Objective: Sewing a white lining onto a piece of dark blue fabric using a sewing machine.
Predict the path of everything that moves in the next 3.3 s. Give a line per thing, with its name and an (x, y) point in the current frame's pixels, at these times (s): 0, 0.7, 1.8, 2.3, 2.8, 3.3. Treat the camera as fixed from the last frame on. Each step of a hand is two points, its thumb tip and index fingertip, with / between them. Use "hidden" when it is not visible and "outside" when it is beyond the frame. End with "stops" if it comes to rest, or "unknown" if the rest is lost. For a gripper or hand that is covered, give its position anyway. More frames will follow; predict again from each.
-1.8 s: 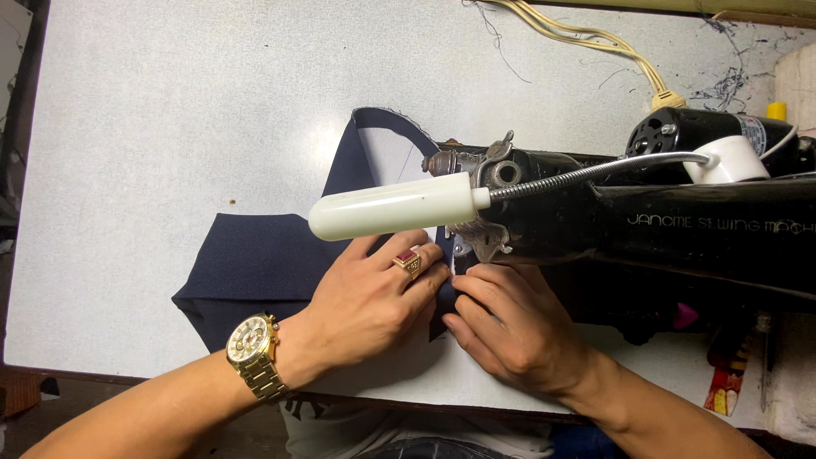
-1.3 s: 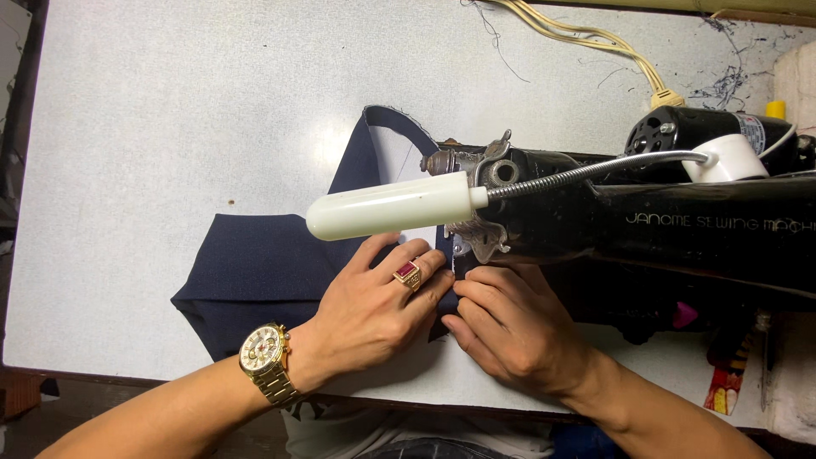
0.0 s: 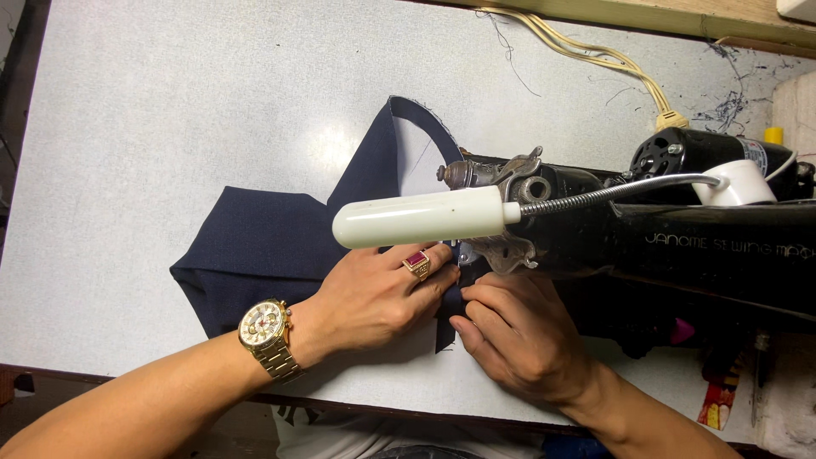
right hand: (456, 315)/(468, 311) (454, 316)/(466, 307) (461, 308)/(468, 306) (464, 300)/(469, 294) (473, 309)/(482, 304) (782, 348)/(699, 336)

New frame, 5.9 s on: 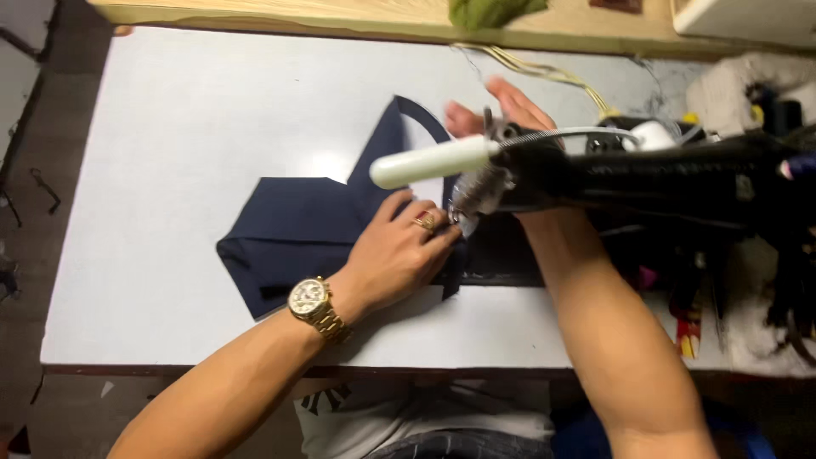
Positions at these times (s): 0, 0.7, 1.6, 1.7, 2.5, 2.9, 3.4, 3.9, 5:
dark blue fabric piece with white lining: (344, 223) (333, 259) (323, 286) stops
red-handled thread snips: (685, 283) hidden (665, 306) (672, 307) (578, 347) (518, 341) (461, 340) (476, 341) (478, 337)
left hand: (453, 243)/(458, 232) (445, 290)/(444, 282) (417, 348)/(421, 339) (417, 350)/(421, 339) (410, 349)/(415, 343) (411, 348)/(413, 345) (409, 348)/(413, 345) (406, 347)/(408, 345) (402, 350)/(405, 350)
right hand: (495, 105)/(470, 121) (695, 303)/(697, 302) (676, 295)/(685, 290) (686, 302)/(686, 289) (587, 365)/(599, 318) (546, 344)/(521, 329) (469, 356)/(477, 326) (471, 358)/(478, 341) (473, 351)/(477, 337)

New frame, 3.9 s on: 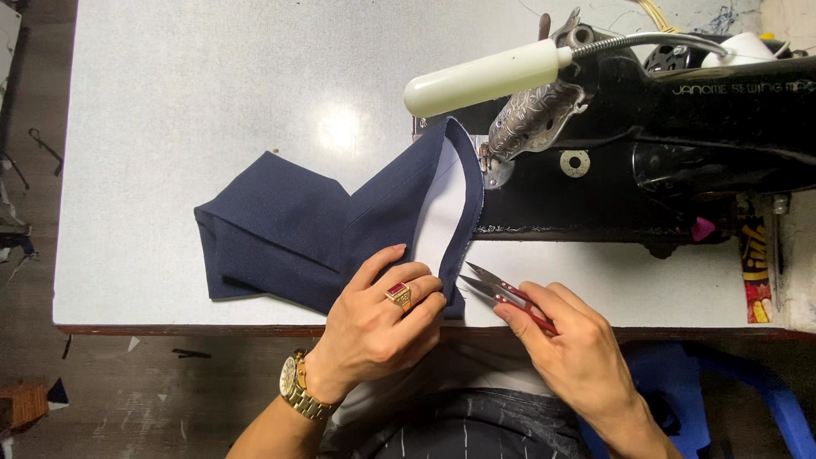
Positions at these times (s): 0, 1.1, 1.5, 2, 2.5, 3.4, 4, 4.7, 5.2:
dark blue fabric piece with white lining: (344, 229) (343, 232) (327, 233) (323, 213) (318, 217) (317, 216) (337, 218) (344, 220) (342, 242)
red-handled thread snips: (507, 296) (508, 292) (521, 293) (443, 257) (417, 258) (405, 246) (581, 272) (747, 241) (747, 241)
left hand: (435, 303)/(437, 301) (431, 306)/(434, 306) (410, 282)/(427, 280) (366, 222)/(371, 232) (344, 214)/(343, 219) (342, 211)/(343, 214) (364, 222)/(370, 237) (382, 246)/(396, 250) (411, 303)/(413, 297)
right hand: (503, 314)/(509, 295) (503, 306)/(506, 291) (518, 313)/(511, 297) (437, 273)/(435, 257) (409, 273)/(413, 249) (404, 265)/(414, 242) (584, 286)/(603, 269) outside unknown

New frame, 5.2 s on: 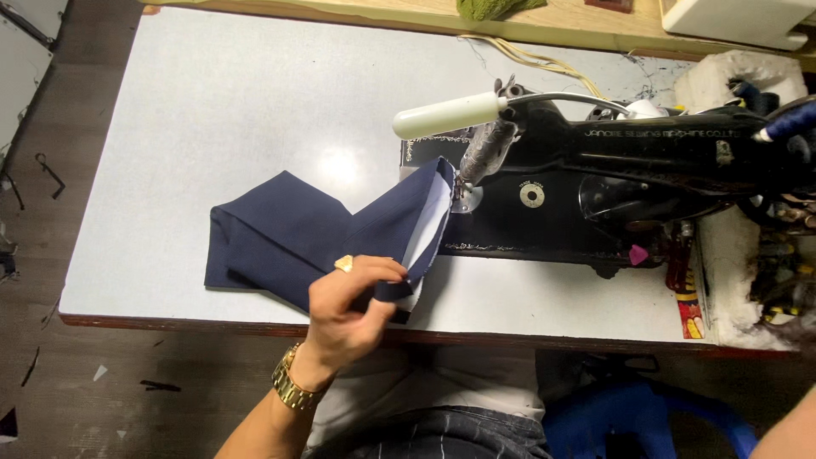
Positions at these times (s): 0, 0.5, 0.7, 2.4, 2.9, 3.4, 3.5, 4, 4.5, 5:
dark blue fabric piece with white lining: (342, 242) (340, 244) (343, 240) (347, 238) (348, 253) (348, 253) (348, 253) (289, 265) (276, 251) (277, 246)
large dark tailor's scissors: hidden (561, 343) (483, 348) (550, 346) (653, 325) (784, 299) stops
left hand: (399, 285)/(401, 281) (410, 310)/(415, 304) (413, 305)/(416, 301) (412, 308)/(410, 313) (452, 401)/(437, 392) (462, 425)/(474, 415) (402, 331)/(411, 325) (287, 273)/(279, 240) (272, 259)/(256, 232) (276, 256)/(258, 230)

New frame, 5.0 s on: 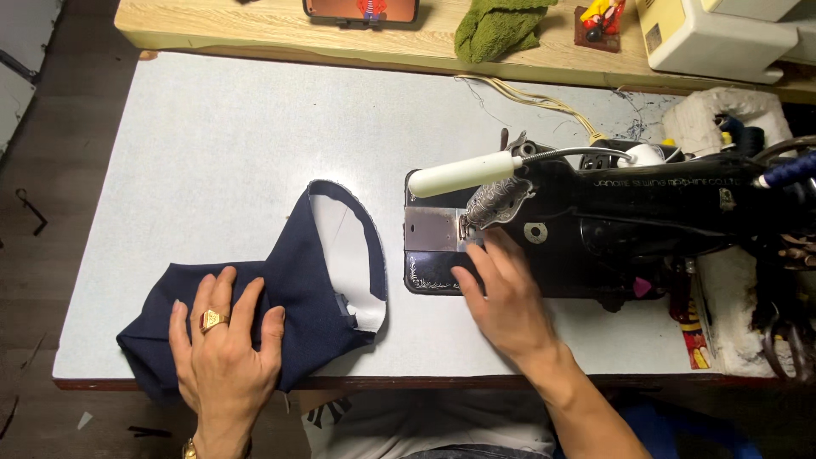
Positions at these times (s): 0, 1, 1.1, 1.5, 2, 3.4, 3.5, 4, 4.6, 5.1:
dark blue fabric piece with white lining: (278, 296) (323, 336) (348, 346) outside outside (416, 349) (407, 353) (394, 359) (434, 370) (458, 389)
left hand: (278, 308)/(259, 281) (304, 358)/(289, 338) (315, 377)/(308, 359) outside outside (397, 306)/(397, 306) (408, 305)/(405, 307) (389, 306)/(394, 314) (361, 372)/(401, 340) (423, 386)/(440, 372)
right hand: (460, 271)/(471, 246) (286, 263)/(311, 204) (267, 279)/(273, 226) outside/(383, 434) outside/(583, 428) (462, 293)/(454, 270) (448, 296)/(439, 273) (433, 296)/(429, 270) (509, 320)/(498, 295) (518, 349)/(509, 310)

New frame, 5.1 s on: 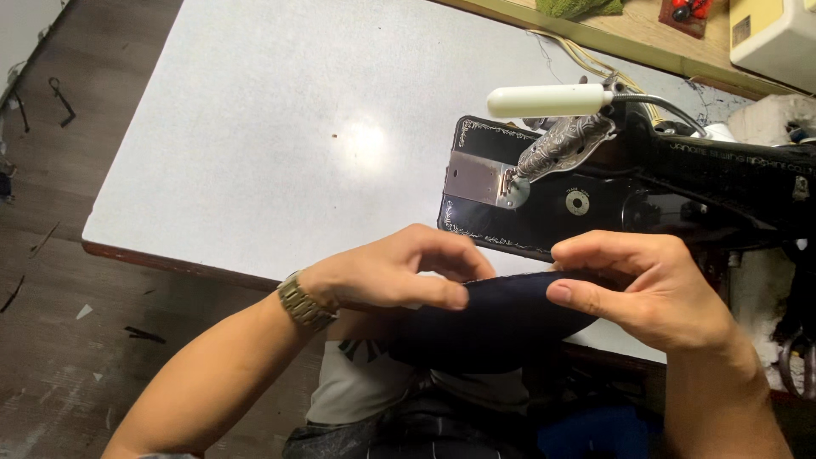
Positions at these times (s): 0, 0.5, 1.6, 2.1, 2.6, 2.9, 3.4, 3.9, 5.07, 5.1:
dark blue fabric piece with white lining: (491, 323) (497, 341) (496, 337) (504, 340) (506, 339) (491, 324) (478, 314) (452, 313) (455, 337) (455, 337)
left hand: (467, 304)/(485, 296) (472, 323)/(489, 318) (519, 316)/(518, 315) (479, 312)/(511, 304) (476, 318)/(499, 311) (479, 297)/(483, 295) (436, 292)/(452, 281) (417, 274)/(412, 285) (390, 326)/(391, 331) (393, 323)/(393, 328)
right hand: (557, 297)/(555, 259) (589, 321)/(587, 286) (561, 312)/(572, 278) (596, 333)/(599, 297) (571, 317)/(582, 287) (574, 298)/(573, 258) (539, 272)/(536, 238) (502, 274)/(498, 239) (471, 306)/(438, 281) (467, 308)/(435, 282)

